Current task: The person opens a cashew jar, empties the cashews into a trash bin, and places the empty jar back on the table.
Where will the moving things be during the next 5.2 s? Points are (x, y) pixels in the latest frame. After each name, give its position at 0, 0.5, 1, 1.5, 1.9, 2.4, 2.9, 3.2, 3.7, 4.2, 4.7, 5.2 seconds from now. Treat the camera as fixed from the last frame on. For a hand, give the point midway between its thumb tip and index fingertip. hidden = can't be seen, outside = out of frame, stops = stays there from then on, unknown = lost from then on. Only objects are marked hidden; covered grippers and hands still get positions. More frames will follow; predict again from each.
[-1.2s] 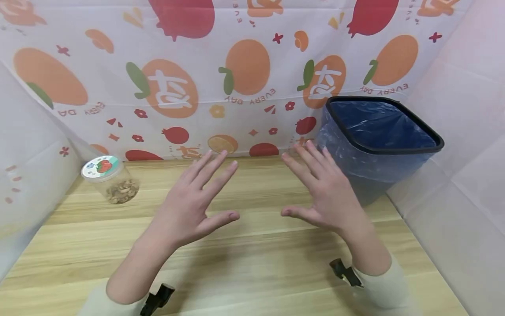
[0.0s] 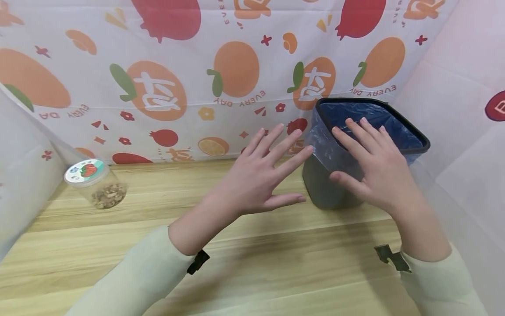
dark trash bin with blue liner: (360, 151) (360, 151) (360, 151) (360, 151) (360, 151) (360, 152) (354, 152) (348, 153) (335, 155) (319, 156) (306, 157) (294, 158)
left hand: (295, 175) (326, 169) (342, 166) (355, 165) (361, 161) (359, 153) (348, 152) (341, 154) (329, 154) (315, 156) (300, 157) (287, 158)
right hand: (320, 153) (340, 148) (359, 146) (372, 146) (379, 146) (374, 149) (366, 149) (360, 149) (349, 150) (336, 150) (322, 150) (310, 151)

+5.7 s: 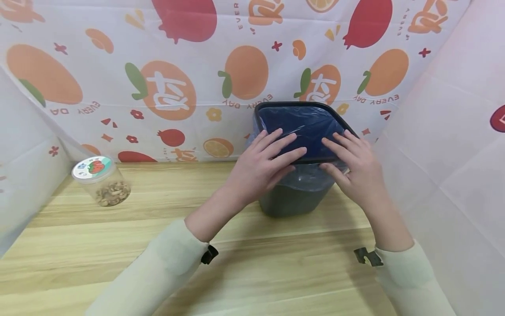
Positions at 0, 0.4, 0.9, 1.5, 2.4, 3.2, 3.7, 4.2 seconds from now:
dark trash bin with blue liner: (297, 159) (292, 159) (285, 159) (278, 159) (270, 158) (263, 157) (260, 158) (256, 159)
left hand: (286, 160) (280, 159) (271, 160) (263, 161) (250, 159) (243, 159) (237, 160) (231, 161)
right hand: (309, 153) (302, 153) (295, 154) (286, 155) (275, 153) (268, 153) (262, 154) (258, 154)

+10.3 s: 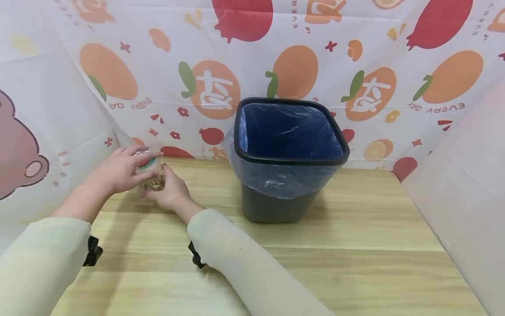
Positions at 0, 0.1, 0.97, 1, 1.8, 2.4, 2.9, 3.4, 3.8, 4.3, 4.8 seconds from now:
clear plastic cashew jar: (152, 177) (154, 178) (168, 185) (169, 184) (197, 205) (233, 223) (258, 231) (275, 241) (280, 237) stops
round jar lid with colorful label: (146, 161) (147, 161) (158, 168) (159, 168) (184, 195) (219, 217) (245, 226) (267, 236) (263, 235) stops
left hand: (144, 164) (145, 165) (158, 174) (159, 175) (184, 198) (218, 216) (241, 223) (254, 230) (249, 237) (249, 234) (251, 231)
right hand: (136, 176) (137, 177) (148, 181) (149, 181) (173, 202) (207, 220) (234, 229) (251, 236) (256, 235) stops

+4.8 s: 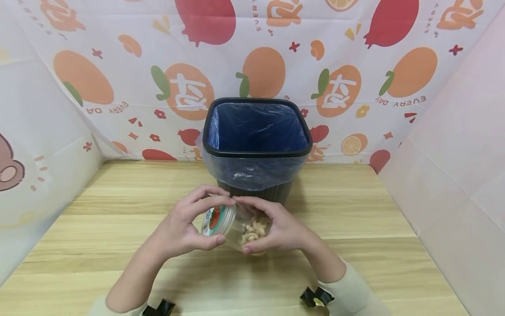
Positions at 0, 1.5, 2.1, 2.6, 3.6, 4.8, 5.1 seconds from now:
left hand: (218, 222) (219, 216) (216, 224) (217, 220) (215, 233) (216, 227) (214, 226)

